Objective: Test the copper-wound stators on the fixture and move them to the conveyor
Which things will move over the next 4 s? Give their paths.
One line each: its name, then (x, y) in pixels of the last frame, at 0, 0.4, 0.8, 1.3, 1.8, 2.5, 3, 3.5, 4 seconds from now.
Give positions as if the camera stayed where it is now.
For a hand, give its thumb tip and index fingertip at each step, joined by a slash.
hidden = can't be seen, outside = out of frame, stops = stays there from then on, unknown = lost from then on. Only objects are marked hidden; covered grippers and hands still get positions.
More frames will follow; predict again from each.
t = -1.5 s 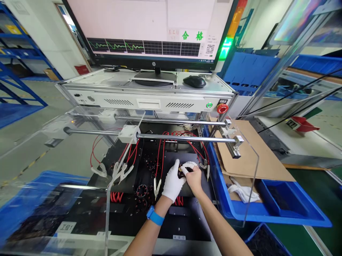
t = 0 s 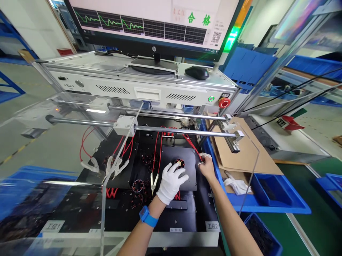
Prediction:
white test clip on red wires: (154, 182) (154, 182) (154, 182) (154, 182) (154, 182) (154, 182) (154, 182) (156, 180) (161, 172)
white test clip on red wires: (201, 163) (194, 172) (192, 168) (192, 168) stops
white test clip on red wires: hidden (199, 181) (193, 176) (193, 175) (196, 173) (200, 169) (199, 168) (200, 169) (196, 168)
left hand: (182, 177)/(189, 178) (186, 172)/(190, 173) (186, 173)/(190, 175) (186, 173)/(189, 175) (186, 173)/(189, 174) (183, 173)/(185, 173) (184, 173)/(186, 173) (161, 182)/(160, 180) (158, 166)/(152, 159)
right hand: (201, 163)/(199, 153) (191, 165)/(194, 155) (191, 159)/(193, 157) (190, 158)/(193, 157) (195, 156)/(195, 155) (200, 161)/(201, 160) (200, 160)/(203, 159) (201, 160)/(202, 158) (200, 158)/(200, 156)

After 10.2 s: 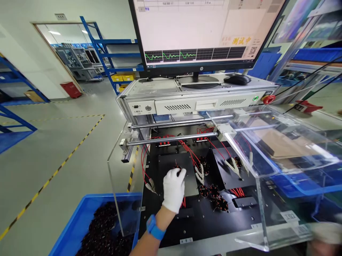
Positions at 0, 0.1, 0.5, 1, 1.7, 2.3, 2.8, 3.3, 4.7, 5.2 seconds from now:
white test clip on red wires: (200, 171) (200, 171) hidden hidden hidden hidden hidden hidden (194, 162) (192, 169)
left hand: (182, 181)/(185, 174) (184, 177)/(187, 174) (181, 179)/(176, 163) (180, 177)/(180, 164) (180, 177)/(180, 164) (180, 176)/(180, 162) (180, 177)/(178, 161) (179, 177)/(171, 156) (168, 174)/(170, 166) (180, 182)/(183, 182)

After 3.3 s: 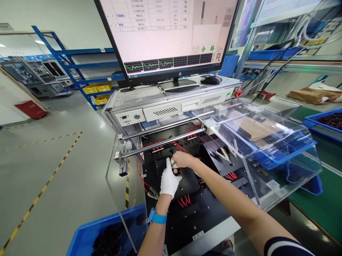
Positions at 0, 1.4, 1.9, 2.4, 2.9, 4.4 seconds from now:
white test clip on red wires: hidden (191, 159) (190, 164) (185, 168) (183, 171) (183, 171)
white test clip on red wires: hidden hidden hidden hidden (197, 171) (193, 163)
left hand: (179, 177)/(167, 159) (169, 177)/(169, 168) (181, 181)/(184, 180) (184, 180)/(186, 179) (181, 178)/(182, 176) (158, 189)/(154, 186)
right hand: (175, 166)/(174, 165) (185, 160)/(185, 155) (188, 163)/(189, 153) (182, 159)/(183, 156) (195, 172)/(196, 172) (189, 163)/(194, 155)

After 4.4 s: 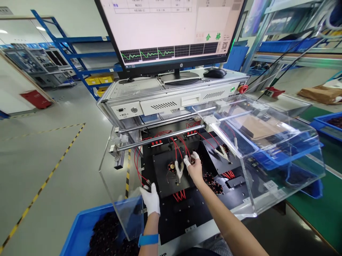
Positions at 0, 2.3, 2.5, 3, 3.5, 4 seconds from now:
copper-wound stator: (225, 149) (225, 149) (225, 149) (246, 156) outside outside
white test clip on red wires: (221, 154) (221, 154) (219, 149) (219, 166) hidden hidden
white test clip on red wires: (224, 151) (225, 148) (230, 146) (239, 138) stops
white test clip on red wires: (234, 146) (227, 154) (231, 152) (236, 144) stops
white test clip on red wires: (190, 160) (186, 167) (186, 167) hidden hidden hidden
white test clip on red wires: (148, 186) (168, 173) (168, 173) hidden hidden hidden
left hand: (154, 183)/(150, 180) (236, 152)/(224, 147) (229, 144)/(217, 141) (233, 166)/(222, 160) unknown
right hand: (186, 159)/(192, 152) (227, 142)/(227, 138) (232, 142)/(231, 137) (248, 156)/(241, 153) outside (302, 174)/(296, 172)

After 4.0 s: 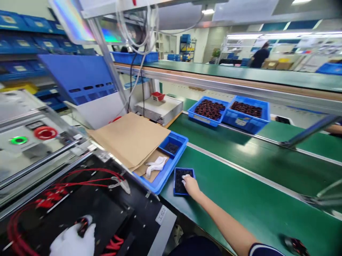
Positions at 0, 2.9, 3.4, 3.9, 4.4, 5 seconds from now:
copper-wound stator: hidden (75, 233) (75, 233) (75, 233) (73, 235) (70, 239)
white test clip on red wires: (116, 184) (116, 184) (116, 184) (116, 184) (113, 186) (109, 209)
white test clip on red wires: (125, 186) (125, 186) (125, 186) (125, 186) (125, 196) (125, 212)
small blue bin of black parts: (184, 181) (275, 209) (275, 205) hidden hidden hidden
right hand: (184, 181)/(182, 180) (200, 188)/(201, 188) (244, 189)/(242, 186) (132, 220)/(124, 214) (112, 189)/(106, 178) (110, 207)/(110, 195)

